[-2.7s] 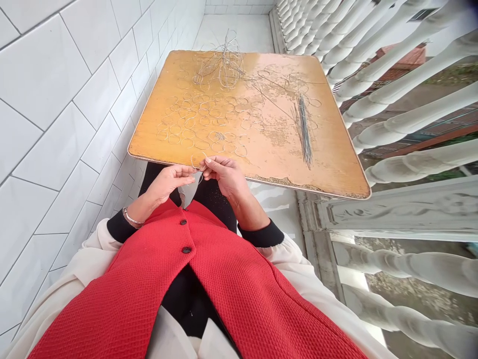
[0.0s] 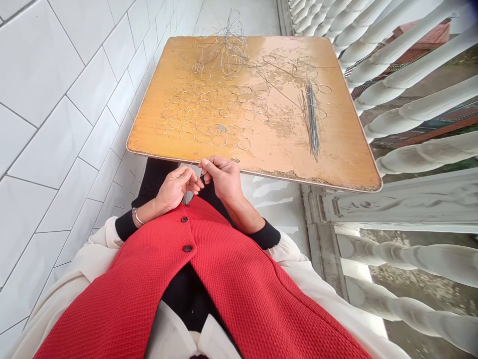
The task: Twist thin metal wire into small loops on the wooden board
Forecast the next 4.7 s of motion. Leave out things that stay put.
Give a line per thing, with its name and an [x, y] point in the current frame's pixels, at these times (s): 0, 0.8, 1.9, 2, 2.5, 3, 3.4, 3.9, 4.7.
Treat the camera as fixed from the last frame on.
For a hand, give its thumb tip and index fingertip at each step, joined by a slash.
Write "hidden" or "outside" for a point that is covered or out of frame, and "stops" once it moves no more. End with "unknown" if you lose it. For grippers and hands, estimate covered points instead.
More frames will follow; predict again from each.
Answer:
left hand: [196, 164]/[194, 180] [192, 154]/[197, 157] [193, 160]/[198, 160] [194, 160]/[198, 162] [198, 163]/[202, 169] [205, 175]/[205, 174] [197, 176]/[202, 173] [198, 175]/[201, 178] [190, 161]/[193, 165]
right hand: [201, 157]/[201, 170] [192, 171]/[198, 179] [206, 161]/[200, 159] [208, 161]/[199, 160] [206, 159]/[202, 159] [211, 157]/[207, 157] [210, 159]/[203, 151] [209, 156]/[202, 156] [208, 161]/[204, 165]

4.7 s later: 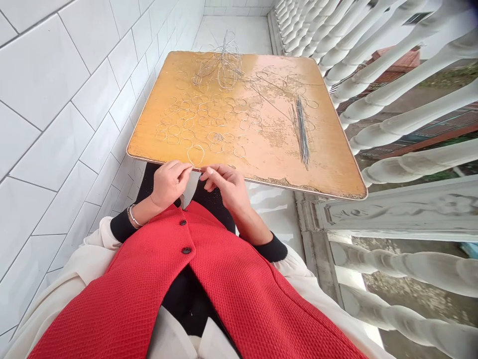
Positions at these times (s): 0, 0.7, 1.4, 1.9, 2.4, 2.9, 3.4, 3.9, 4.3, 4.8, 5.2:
thin looped metal wire: [196, 167] [194, 169] [191, 166] [188, 170] [187, 170] [193, 178] [195, 177] [198, 173] [199, 169] [195, 169] [195, 163]
left hand: [189, 167]/[191, 170] [189, 171]/[193, 175] [191, 169]/[189, 174] [186, 175]/[184, 179] [185, 175]/[184, 178] [192, 182]/[188, 184] [192, 178]/[191, 181] [187, 173]/[188, 182] [186, 173]/[193, 178] [191, 172]/[192, 167] [192, 161]/[192, 165]
right hand: [205, 167]/[202, 170] [198, 169]/[198, 175] [199, 170]/[189, 169] [196, 175]/[185, 173] [195, 176]/[186, 172] [194, 160]/[188, 160] [200, 160]/[192, 162] [202, 155]/[199, 152] [206, 152]/[201, 153] [204, 151]/[199, 153] [204, 158]/[198, 160]

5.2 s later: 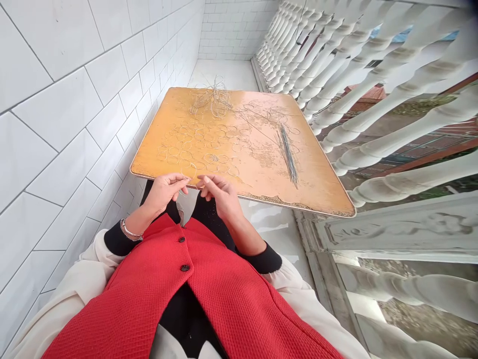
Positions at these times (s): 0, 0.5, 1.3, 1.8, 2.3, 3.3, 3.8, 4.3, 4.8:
left hand: [190, 180]/[190, 184] [192, 185]/[185, 192] [189, 181]/[185, 186] [191, 182]/[186, 189] [190, 183]/[188, 188] [185, 177]/[186, 183] [187, 179]/[186, 185] [188, 181]/[185, 188] [193, 187]/[189, 191]
right hand: [201, 178]/[196, 179] [192, 186]/[191, 192] [193, 188]/[192, 183] [198, 186]/[190, 183] [195, 186]/[189, 183] [196, 184]/[191, 183] [194, 187]/[188, 183] [190, 188]/[185, 188] [197, 177]/[197, 182]

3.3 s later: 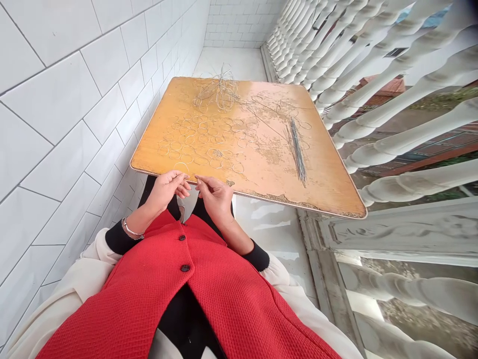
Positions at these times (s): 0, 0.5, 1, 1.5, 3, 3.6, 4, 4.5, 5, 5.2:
thin looped metal wire: [190, 181] [189, 180] [189, 183] [196, 184] [201, 183] [201, 184] [199, 176] [195, 175] stops
left hand: [187, 172]/[188, 179] [189, 174]/[188, 181] [190, 177]/[186, 184] [195, 183]/[191, 187] [190, 182]/[186, 189] [189, 180]/[186, 186] [196, 176]/[193, 179] [196, 173]/[192, 176] stops
right hand: [199, 180]/[193, 178] [196, 183]/[190, 179] [192, 185]/[187, 183] [199, 172]/[200, 178] [206, 168]/[205, 175] [207, 166]/[206, 173] [202, 165]/[203, 173] [193, 177]/[194, 178] stops

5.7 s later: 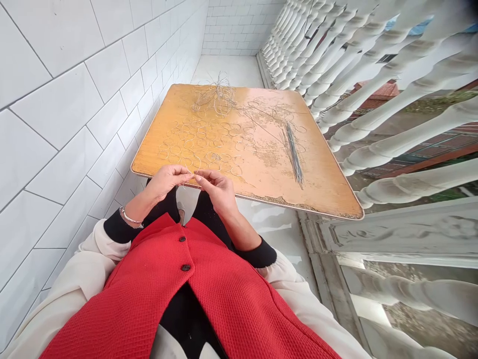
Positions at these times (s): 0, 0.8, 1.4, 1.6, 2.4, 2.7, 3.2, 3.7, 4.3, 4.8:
thin looped metal wire: [193, 176] [195, 174] [195, 179] [195, 182] [201, 187] stops
left hand: [196, 176]/[191, 181] [190, 166]/[196, 166] [195, 174]/[193, 177] [197, 183]/[192, 184] [197, 187]/[194, 191] [196, 188]/[192, 191] [197, 191]/[193, 195] [196, 195]/[190, 200] [198, 191]/[194, 195] [198, 192]/[195, 196]
right hand: [195, 177]/[194, 175] [196, 178]/[198, 183] [196, 179]/[198, 183] [194, 180]/[195, 182] [204, 171]/[204, 175] [201, 176]/[204, 181] [199, 173]/[202, 179] [202, 182]/[195, 184] [210, 171]/[206, 179] [204, 177]/[208, 184]

